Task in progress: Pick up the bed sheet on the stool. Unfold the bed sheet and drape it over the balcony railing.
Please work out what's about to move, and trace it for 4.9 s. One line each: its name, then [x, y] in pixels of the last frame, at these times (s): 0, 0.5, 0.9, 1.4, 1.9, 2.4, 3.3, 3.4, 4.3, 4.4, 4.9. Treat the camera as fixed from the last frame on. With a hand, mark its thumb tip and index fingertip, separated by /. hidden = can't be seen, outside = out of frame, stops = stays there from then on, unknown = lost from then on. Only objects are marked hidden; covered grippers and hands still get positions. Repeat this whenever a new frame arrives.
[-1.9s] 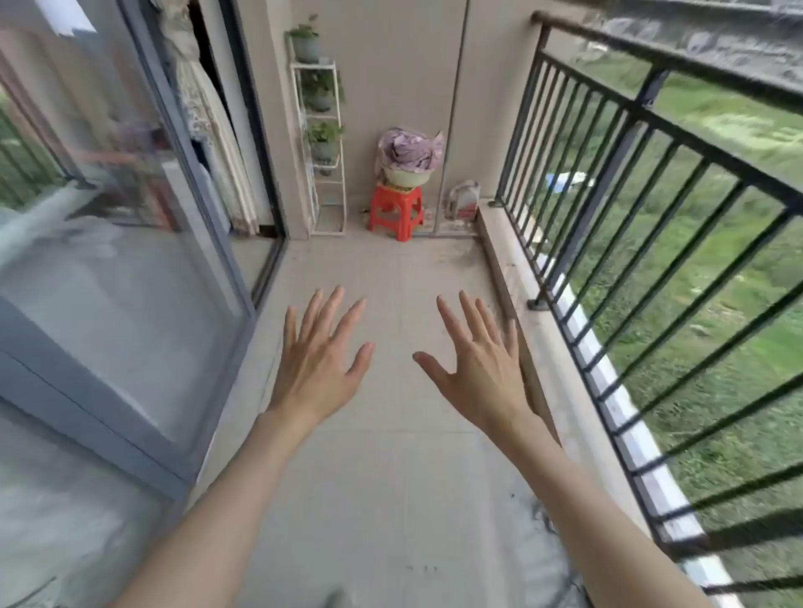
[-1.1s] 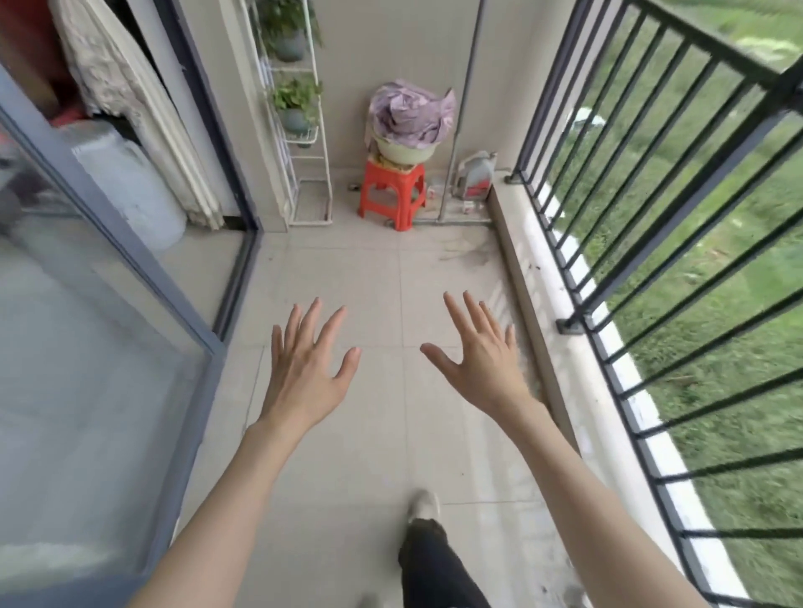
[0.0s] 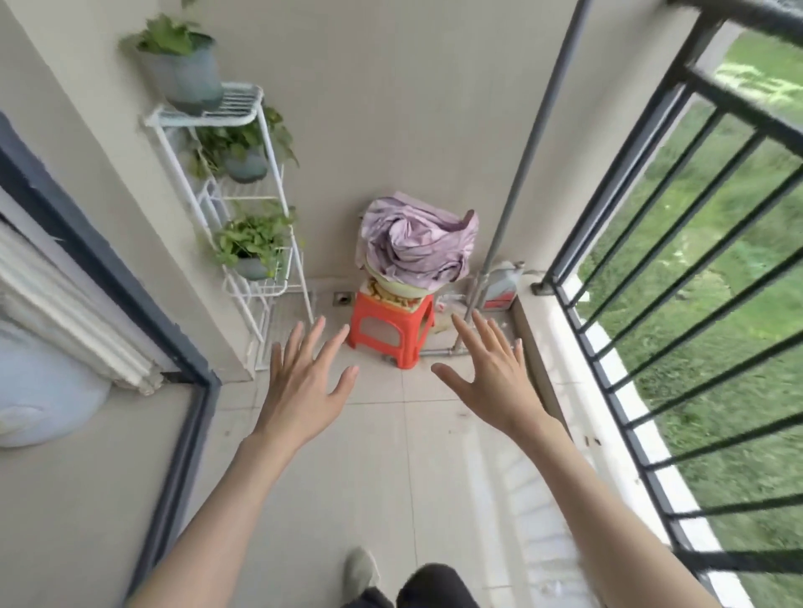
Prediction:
pink patterned bed sheet: [417, 242] [417, 242] [417, 242] [413, 231] [410, 236] [428, 194] [456, 9] outside outside outside outside
left hand: [353, 365]/[343, 321] [389, 231]/[383, 217] [425, 202]/[422, 206] [444, 232]/[447, 223] [447, 235]/[443, 241] [454, 155]/[456, 165] outside outside outside outside outside
right hand: [433, 364]/[452, 309] [435, 236]/[452, 213] [453, 216]/[465, 211] [460, 248]/[453, 262] [471, 244]/[453, 250] [481, 164]/[465, 172] outside outside outside outside outside

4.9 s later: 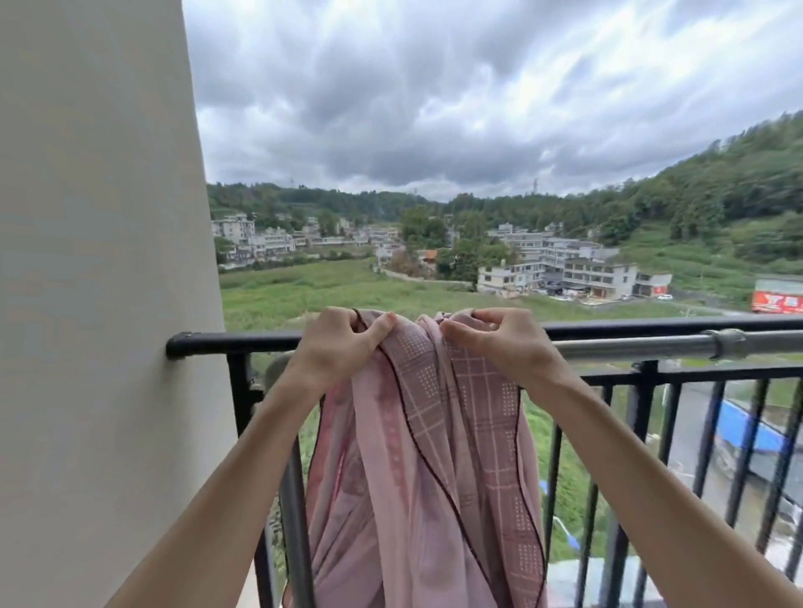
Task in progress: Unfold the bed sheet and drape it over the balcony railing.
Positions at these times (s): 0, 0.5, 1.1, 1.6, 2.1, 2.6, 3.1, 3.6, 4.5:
pink patterned bed sheet: [420, 458] [478, 447] [464, 466] [454, 478] [476, 485] [475, 469] [537, 485] [505, 489] [539, 476]
left hand: [396, 314]/[363, 352] [399, 282]/[406, 310] [296, 296]/[299, 313] [358, 337]/[354, 314] [428, 345]/[413, 353] [425, 343]/[409, 355] [418, 341]/[405, 356] [426, 343]/[408, 354] [428, 342]/[411, 351]
right hand: [438, 322]/[442, 323] [577, 304]/[572, 291] [439, 345]/[437, 342] [450, 353]/[445, 343] [571, 353]/[611, 337] [601, 345]/[588, 352] [693, 328]/[679, 356] [551, 377]/[565, 376] [645, 324]/[639, 304]

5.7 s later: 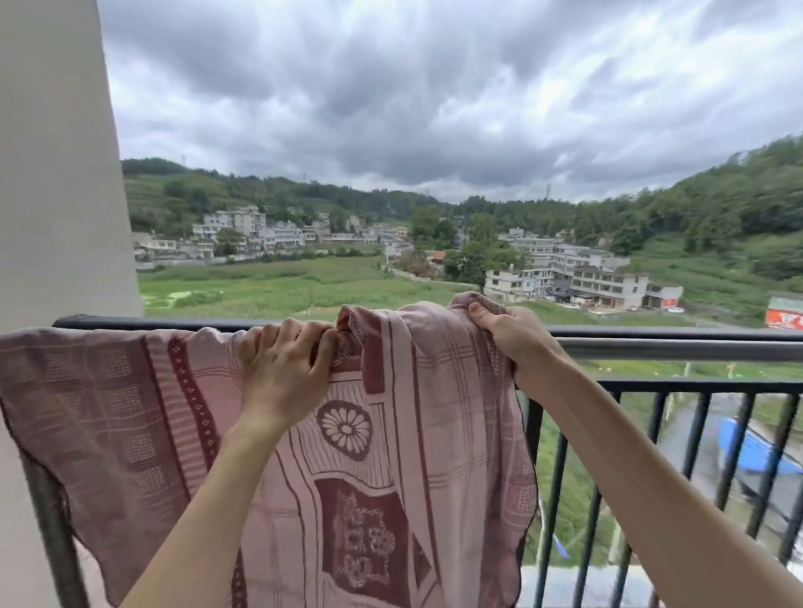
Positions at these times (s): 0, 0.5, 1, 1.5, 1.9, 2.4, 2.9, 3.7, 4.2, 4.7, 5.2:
pink patterned bed sheet: [314, 464] [324, 474] [355, 481] [494, 476] [556, 489] [654, 533] outside outside outside outside outside
left hand: [331, 333]/[330, 331] [330, 334]/[323, 336] [406, 333]/[407, 319] [518, 337]/[528, 343] [573, 317]/[606, 312] [668, 380]/[668, 351] outside outside outside outside outside
right hand: [466, 306]/[448, 306] [483, 306]/[489, 346] [525, 323]/[517, 322] [530, 338]/[511, 327] [546, 319]/[533, 315] [653, 339]/[641, 345] outside outside outside outside outside

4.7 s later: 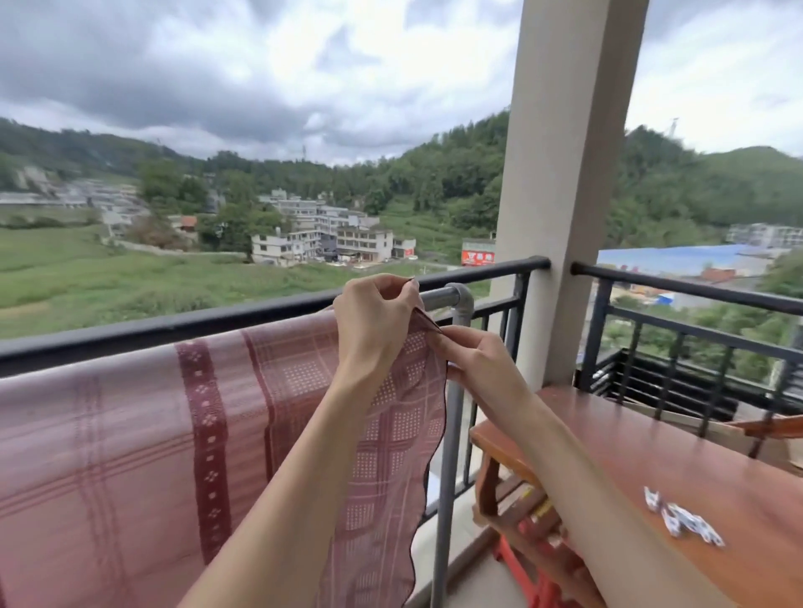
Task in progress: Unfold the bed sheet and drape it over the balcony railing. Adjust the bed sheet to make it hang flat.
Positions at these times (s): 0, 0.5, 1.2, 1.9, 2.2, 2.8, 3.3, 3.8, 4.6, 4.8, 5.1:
pink patterned bed sheet: [201, 470] [351, 403] [387, 455] [433, 443] [390, 476] [391, 504] outside outside outside hidden hidden
left hand: [414, 280]/[423, 297] [488, 272]/[490, 278] [465, 301]/[458, 293] [485, 291]/[477, 286] [426, 326]/[417, 300] [419, 315]/[417, 312] [219, 423]/[198, 354] unknown
right hand: [423, 331]/[410, 334] [494, 315]/[487, 318] [486, 291]/[474, 306] [520, 274]/[513, 274] [502, 305]/[485, 316] [495, 280]/[488, 281] [298, 413]/[288, 351] unknown

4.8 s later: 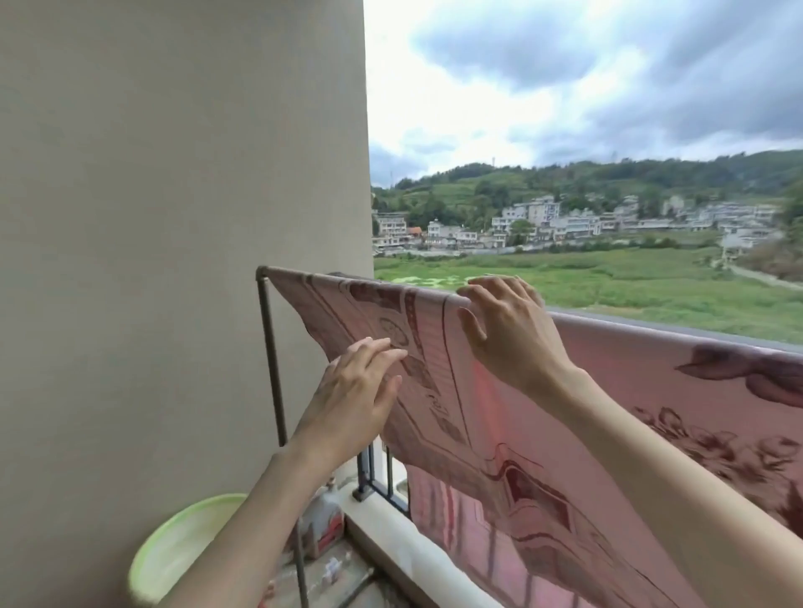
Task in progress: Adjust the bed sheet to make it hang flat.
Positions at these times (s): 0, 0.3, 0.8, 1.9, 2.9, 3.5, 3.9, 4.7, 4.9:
pink patterned bed sheet: [577, 445] [502, 425] [497, 412] [422, 356] [414, 338] [386, 316] [383, 296] [446, 316] [477, 325]
left hand: [400, 373]/[407, 349] [414, 321]/[424, 307] [467, 302]/[473, 297] [391, 281]/[402, 270] [361, 270]/[369, 260] [347, 259]/[350, 253] [346, 232]/[345, 232] [385, 313]/[388, 305] [407, 342]/[404, 324]
right hand: [463, 309]/[462, 294] [496, 306]/[503, 318] [502, 299]/[512, 311] [418, 287]/[435, 276] [386, 275]/[395, 267] [361, 255]/[371, 258] [367, 234]/[372, 236] [411, 355]/[421, 346] [429, 380]/[443, 368]

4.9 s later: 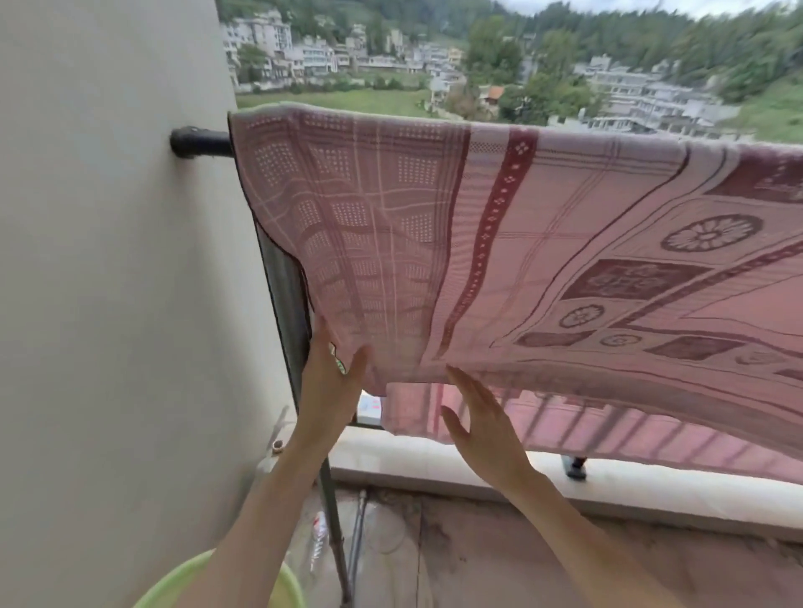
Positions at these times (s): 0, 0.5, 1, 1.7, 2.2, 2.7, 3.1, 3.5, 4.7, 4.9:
pink patterned bed sheet: [552, 282] [544, 213] [500, 214] [463, 400] [448, 427] [437, 421] [444, 415] [458, 414] [474, 395] [467, 405]
left hand: [370, 340]/[335, 296] [374, 283]/[343, 269] [393, 409]/[370, 436] [377, 484]/[377, 492] [372, 460]/[377, 467] [363, 479]/[365, 488] [374, 477]/[378, 487] [413, 475]/[415, 475] [397, 439]/[395, 439] [392, 465]/[387, 461]
right hand: [441, 400]/[445, 361] [494, 350]/[501, 325] [474, 415]/[471, 405] [431, 494]/[424, 504] [447, 460]/[446, 453] [444, 485]/[444, 487] [436, 496]/[431, 496] [391, 466]/[402, 453] [432, 462]/[431, 467] [423, 486]/[421, 482]

